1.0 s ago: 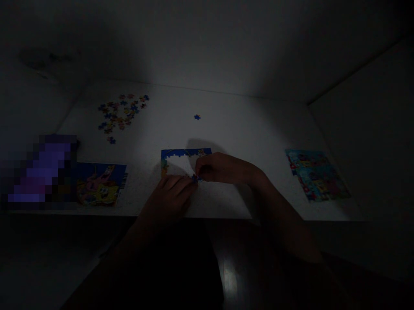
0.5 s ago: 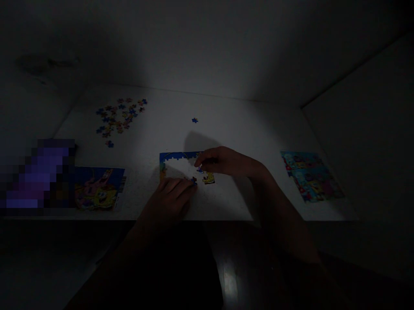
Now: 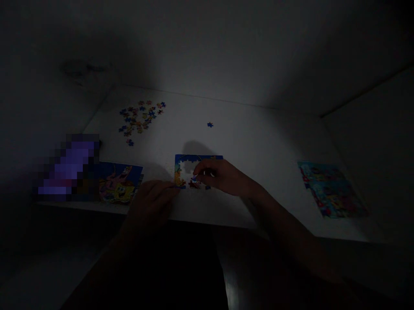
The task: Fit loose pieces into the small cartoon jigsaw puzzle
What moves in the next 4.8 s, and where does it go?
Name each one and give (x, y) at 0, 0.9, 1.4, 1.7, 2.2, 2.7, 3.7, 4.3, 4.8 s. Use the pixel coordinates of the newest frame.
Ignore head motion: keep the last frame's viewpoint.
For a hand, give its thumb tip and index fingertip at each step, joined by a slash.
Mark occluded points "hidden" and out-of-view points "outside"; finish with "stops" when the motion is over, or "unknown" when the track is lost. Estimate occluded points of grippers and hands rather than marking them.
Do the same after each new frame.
blue jigsaw piece with pale markings: (194, 179) (189, 181) (203, 180) (207, 167) (216, 145) stops
bright blue jigsaw piece: (210, 125) (210, 125) (210, 125) (210, 125) (210, 125) (209, 125) (210, 131) (186, 182) (183, 184)
left hand: (169, 197)/(177, 193) (173, 195)/(182, 188) (182, 195)/(190, 189) (191, 196)/(200, 190) (189, 197)/(201, 189) (187, 197)/(198, 189) (182, 197)/(195, 190) (172, 194)/(183, 189) (174, 195)/(183, 188)
right hand: (199, 180)/(194, 178) (196, 182)/(190, 181) (208, 181)/(203, 182) (212, 171)/(207, 170) (219, 147)/(216, 146) (208, 127)/(210, 124) (213, 133)/(212, 131) (194, 183)/(187, 182) (189, 185)/(182, 184)

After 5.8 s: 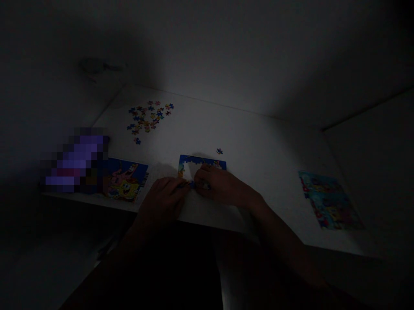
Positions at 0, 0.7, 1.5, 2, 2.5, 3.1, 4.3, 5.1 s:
red and dark jigsaw piece: hidden (198, 185) (227, 151) stops
dark blue jigsaw piece: (211, 187) (211, 187) (211, 187) (211, 187) (211, 185) (212, 185) (195, 185) (195, 186)
right hand: (197, 189)/(196, 187) (202, 189)/(200, 188) (229, 153)/(228, 152) (227, 156)/(225, 154) (212, 194)/(208, 188) (213, 192)/(210, 186) (200, 184)/(194, 185) (199, 191)/(195, 188)

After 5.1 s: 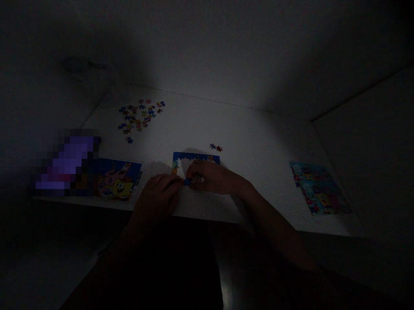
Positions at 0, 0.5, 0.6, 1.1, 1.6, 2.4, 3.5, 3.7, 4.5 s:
blue jigsaw piece with pale markings: (213, 146) (213, 146) (213, 146) (213, 146) (213, 146) (211, 151) (200, 162) (197, 172) (190, 181)
right hand: (193, 186)/(189, 184) (192, 187)/(188, 186) (192, 186)/(190, 183) (211, 178)/(206, 173) (216, 150)/(216, 146) (212, 153)/(210, 151) (202, 164)/(196, 163) (200, 172)/(195, 171) (197, 182)/(191, 184)

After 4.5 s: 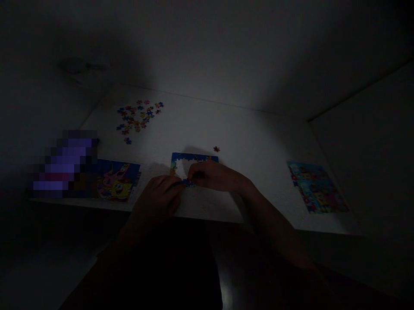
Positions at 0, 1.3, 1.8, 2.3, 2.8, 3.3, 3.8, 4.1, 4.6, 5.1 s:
blue jigsaw piece with pale markings: (188, 181) (203, 177) (205, 164) (208, 147) (206, 151) (209, 146) stops
left hand: (178, 194)/(186, 188) (179, 195)/(187, 189) (177, 195)/(187, 188) (177, 196)/(186, 188) (177, 196)/(186, 188) (177, 194)/(186, 188) (178, 194)/(186, 187) (178, 194)/(186, 188) (182, 194)/(195, 186) (191, 199)/(201, 187)
right hand: (195, 182)/(190, 184) (208, 180)/(204, 183) (208, 165)/(204, 166) (210, 146)/(208, 147) (208, 154)/(205, 154) (207, 187)/(202, 180) (200, 187)/(197, 184) (201, 190)/(196, 180) (221, 148)/(219, 148) (217, 150)/(215, 150)

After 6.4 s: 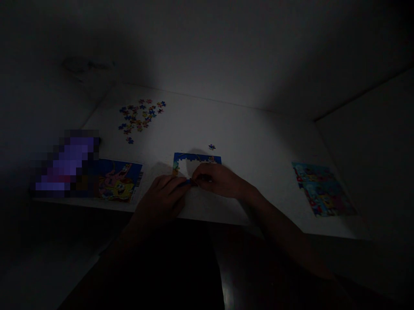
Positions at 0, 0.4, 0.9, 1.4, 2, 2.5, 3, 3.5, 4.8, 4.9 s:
left hand: (182, 196)/(190, 187) (182, 195)/(191, 187) (182, 196)/(189, 189) (183, 196)/(190, 188) (182, 195)/(192, 188) (184, 196)/(194, 186) (186, 196)/(195, 187) (186, 196)/(196, 187) (192, 197)/(199, 187) (195, 196)/(202, 186)
right hand: (199, 182)/(192, 184) (199, 187)/(194, 186) (199, 186)/(194, 186) (198, 187)/(193, 189) (212, 165)/(209, 165) (208, 191)/(206, 185) (206, 190)/(204, 187) (203, 187)/(202, 185) (222, 151)/(219, 147) (219, 150)/(217, 147)

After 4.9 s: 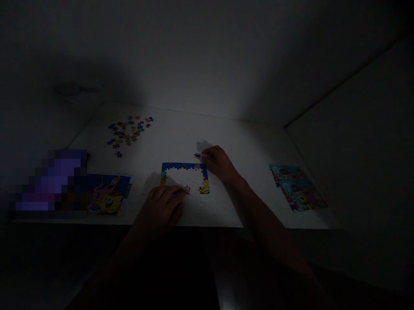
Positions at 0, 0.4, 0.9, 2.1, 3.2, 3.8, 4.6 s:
blue jigsaw piece with pale markings: (197, 155) (197, 154) (198, 156) (194, 182) (189, 189) stops
right hand: (204, 157)/(201, 155) (197, 158)/(196, 152) (201, 159)/(198, 156) (197, 182)/(194, 182) (195, 189)/(189, 192) (194, 194)/(191, 191) (193, 193)/(191, 189)

